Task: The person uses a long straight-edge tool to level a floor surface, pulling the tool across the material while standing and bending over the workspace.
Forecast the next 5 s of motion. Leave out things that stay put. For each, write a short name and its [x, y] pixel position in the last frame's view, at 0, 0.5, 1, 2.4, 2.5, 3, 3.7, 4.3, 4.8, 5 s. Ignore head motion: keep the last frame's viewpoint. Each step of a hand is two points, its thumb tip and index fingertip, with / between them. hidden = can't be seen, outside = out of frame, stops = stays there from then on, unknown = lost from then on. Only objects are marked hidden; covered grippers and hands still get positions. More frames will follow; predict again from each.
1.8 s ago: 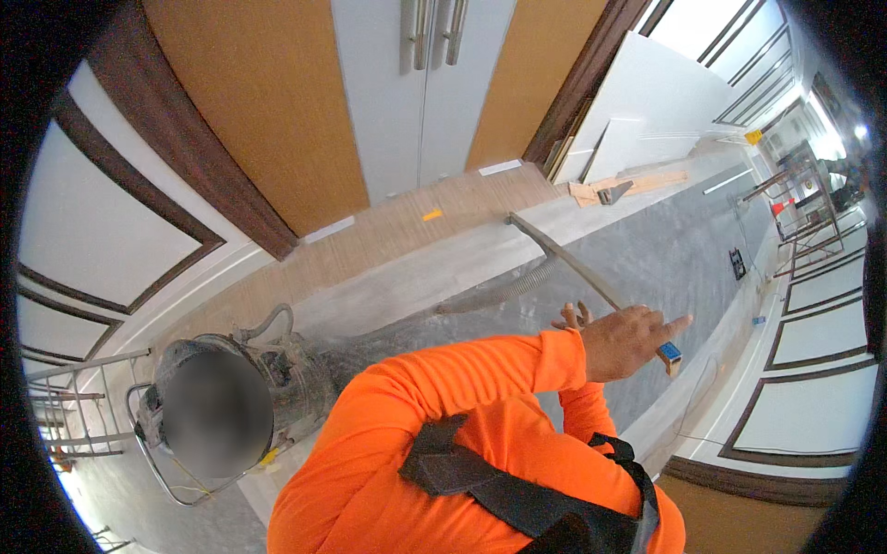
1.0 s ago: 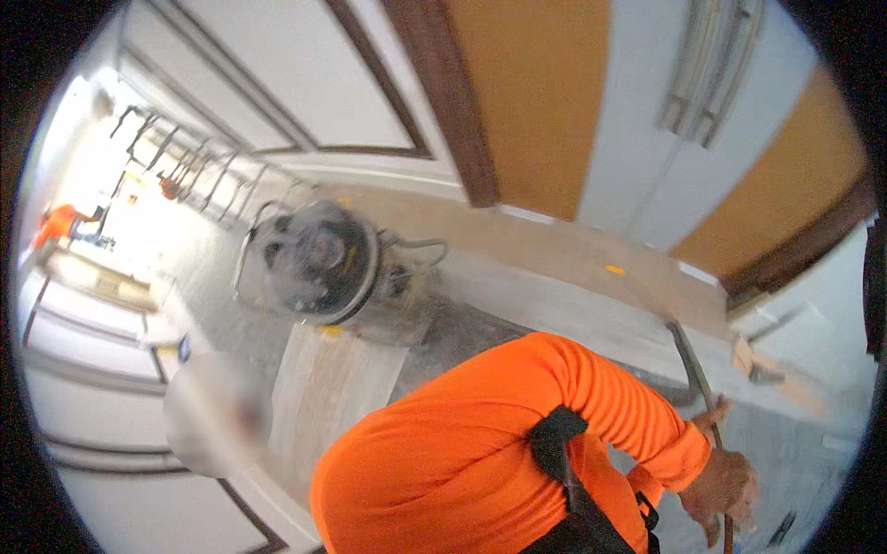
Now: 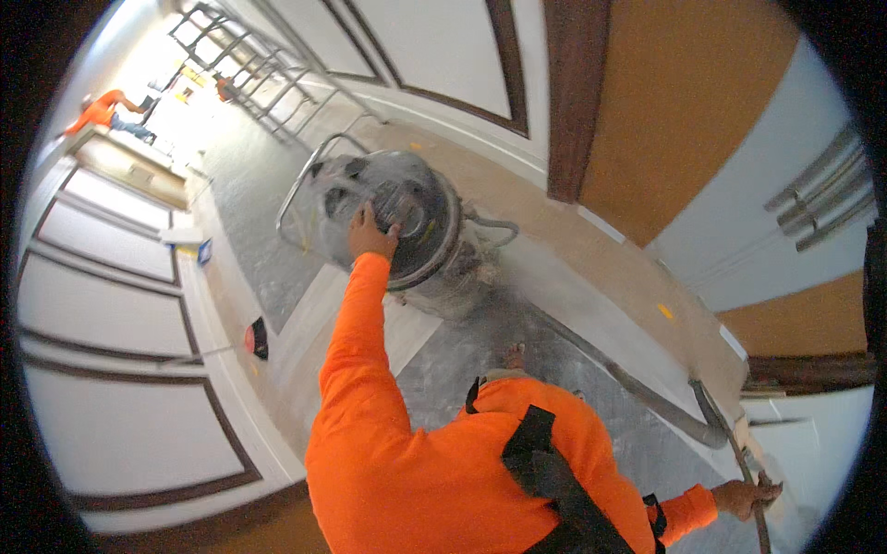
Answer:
long straight-edge pole with vacuum hose attached: [744, 468] [746, 416] [776, 360] [802, 414] [799, 418] [769, 462] outside outside outside outside
left hand: [393, 225]/[365, 205] [393, 224]/[368, 204] [641, 340]/[648, 290] [782, 430]/[785, 427] [781, 427]/[782, 425] [755, 455]/[754, 448] outside [646, 543]/[647, 524] [629, 524]/[629, 507] outside/[585, 550]
right hand: [773, 483]/[778, 481] [792, 449]/[774, 448] [827, 443]/[804, 434] unknown

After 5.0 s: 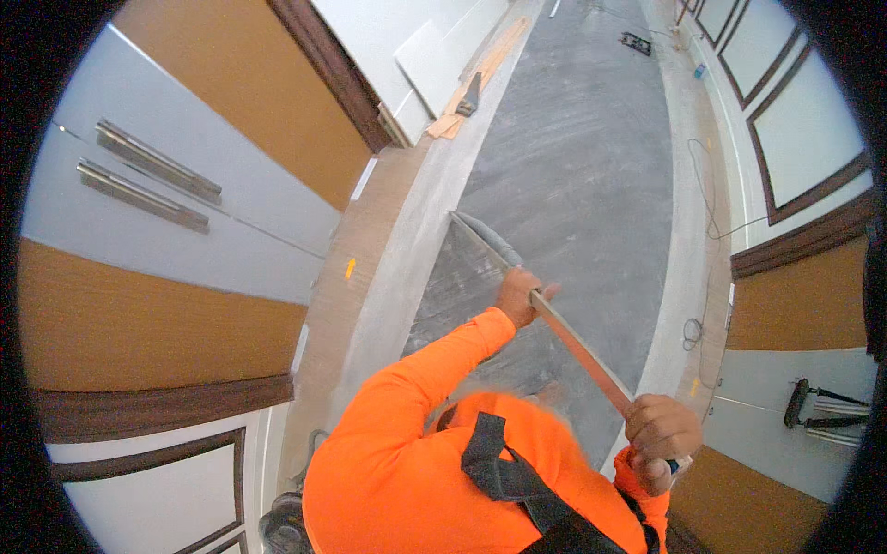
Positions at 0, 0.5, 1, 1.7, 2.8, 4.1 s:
long straight-edge pole with vacuum hose attached: [559, 325] [705, 399] [648, 401] [473, 384] [703, 461] [515, 424]
left hand: [555, 292]/[534, 298] [698, 374]/[680, 367] [644, 366]/[627, 362] [476, 335]/[459, 338] [698, 436]/[688, 426] [510, 370]/[491, 369]
right hand: [647, 470]/[641, 460] [730, 511]/[719, 511] [656, 540]/[657, 533] [530, 506]/[534, 502] [687, 553]/outside [564, 537]/[566, 533]

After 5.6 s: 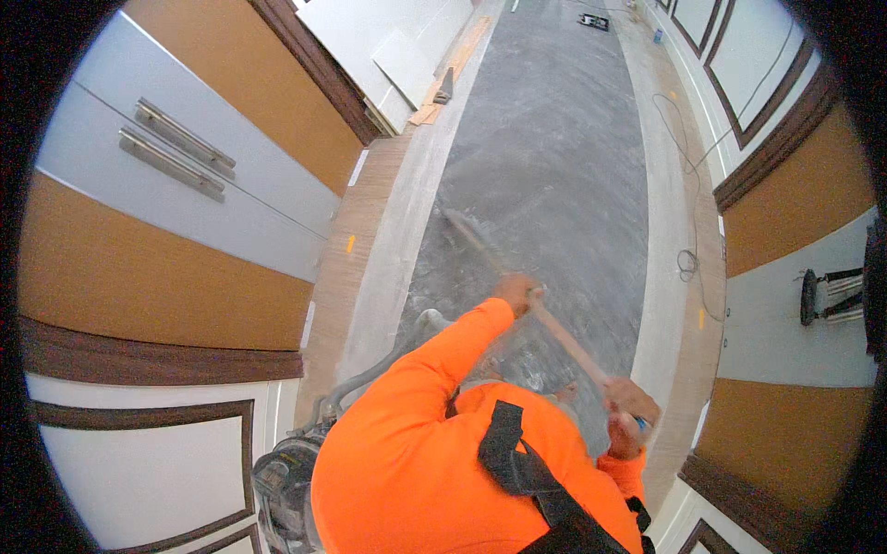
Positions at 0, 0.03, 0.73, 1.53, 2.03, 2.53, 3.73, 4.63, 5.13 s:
long straight-edge pole with vacuum hose attached: [543, 316] [527, 315] [538, 333] [667, 372] [490, 337] [440, 348] [679, 402] [632, 371] [705, 440]
left hand: [537, 296]/[529, 295] [520, 295]/[511, 293] [535, 303]/[518, 310] [659, 344]/[643, 341] [487, 315]/[475, 320] [445, 324]/[434, 333] [663, 373]/[651, 367] [609, 335]/[591, 332] [691, 411]/[684, 402]
right hand: [608, 416]/[605, 415] [595, 407]/[592, 406] [621, 442]/[621, 438] [718, 485]/[713, 482] [601, 407]/[601, 404] [541, 407]/[550, 403] [713, 528]/[709, 525] [700, 480]/[692, 479] [716, 550]/[707, 550]

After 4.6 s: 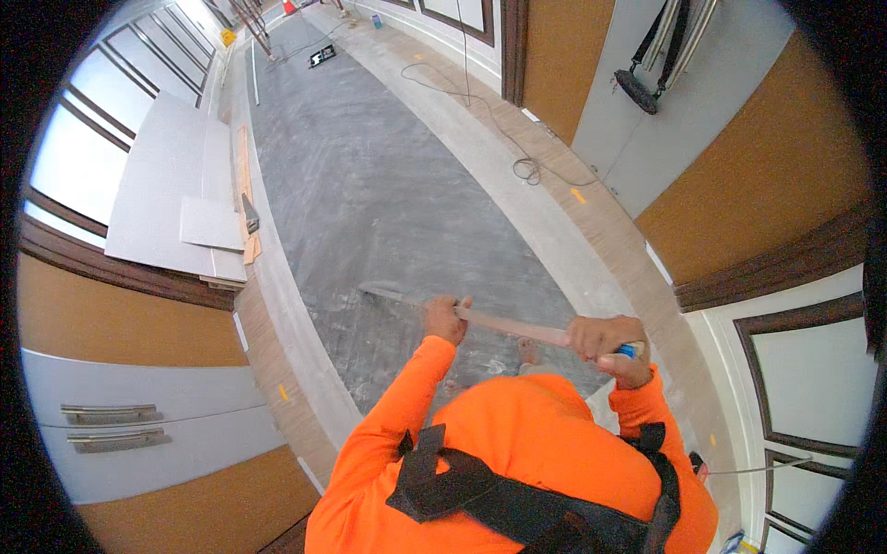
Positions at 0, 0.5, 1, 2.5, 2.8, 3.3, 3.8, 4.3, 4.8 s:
long straight-edge pole with vacuum hose attached: [488, 320] [632, 301] [660, 343] [515, 357] [512, 357] [566, 312] [590, 294] [610, 347] [613, 387]
left hand: [472, 300]/[458, 310] [611, 284]/[598, 283] [640, 319]/[628, 315] [507, 517]/[496, 473] outside/[519, 521] [541, 447]/[540, 432] [581, 408]/[571, 395] [550, 445]/[549, 437] [546, 445]/[546, 439]
right hand: [608, 367]/[608, 367] [731, 384]/[726, 389] [728, 449]/[720, 450] [507, 309]/[492, 330] [491, 309]/[483, 316] [557, 270]/[550, 277] [577, 264]/[571, 271] [608, 316]/[600, 320] [619, 362]/[611, 361]

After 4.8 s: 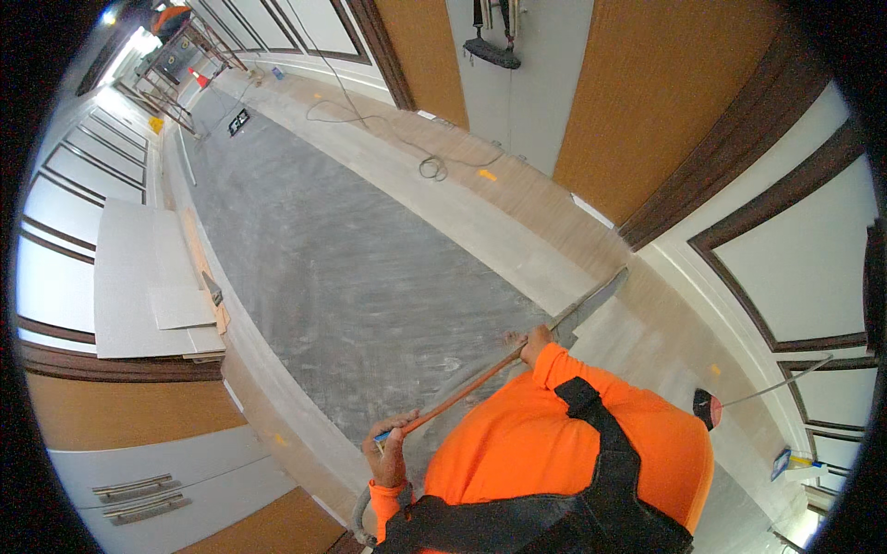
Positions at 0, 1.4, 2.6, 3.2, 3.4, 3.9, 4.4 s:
long straight-edge pole with vacuum hose attached: [509, 357] [481, 336] [436, 274] [500, 337] [530, 362] [555, 367] [545, 365]
left hand: [395, 430]/[402, 424] [393, 453]/[395, 439] [408, 391]/[403, 379] [410, 452]/[413, 436] [432, 457]/[436, 442] [468, 445]/[470, 429] [454, 458]/[456, 444]
right hand: [538, 327]/[527, 328] [491, 307]/[485, 311] [441, 248]/[437, 257] [511, 305]/[505, 307] [543, 330]/[539, 331] [576, 336]/[572, 337] [560, 338]/[557, 341]

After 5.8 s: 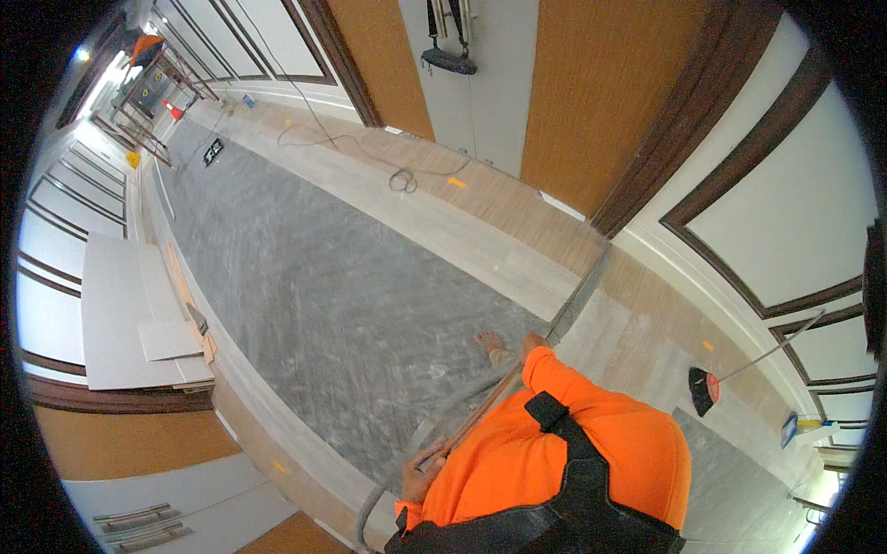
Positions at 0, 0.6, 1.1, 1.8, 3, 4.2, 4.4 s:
long straight-edge pole with vacuum hose attached: [520, 363] [521, 357] [526, 362] [513, 369] [388, 368] [417, 363] [407, 375]
left hand: [444, 459]/[441, 446] [445, 460]/[441, 443] [448, 463]/[444, 450] [449, 464]/[447, 455] [381, 472]/[360, 460] [363, 466]/[363, 462] [371, 497]/[369, 492]
right hand: [525, 348]/[529, 349] [517, 344]/[523, 343] [526, 353]/[531, 350] [519, 352]/[524, 350] [400, 308]/[400, 307] [452, 323]/[449, 327] [428, 341]/[425, 341]

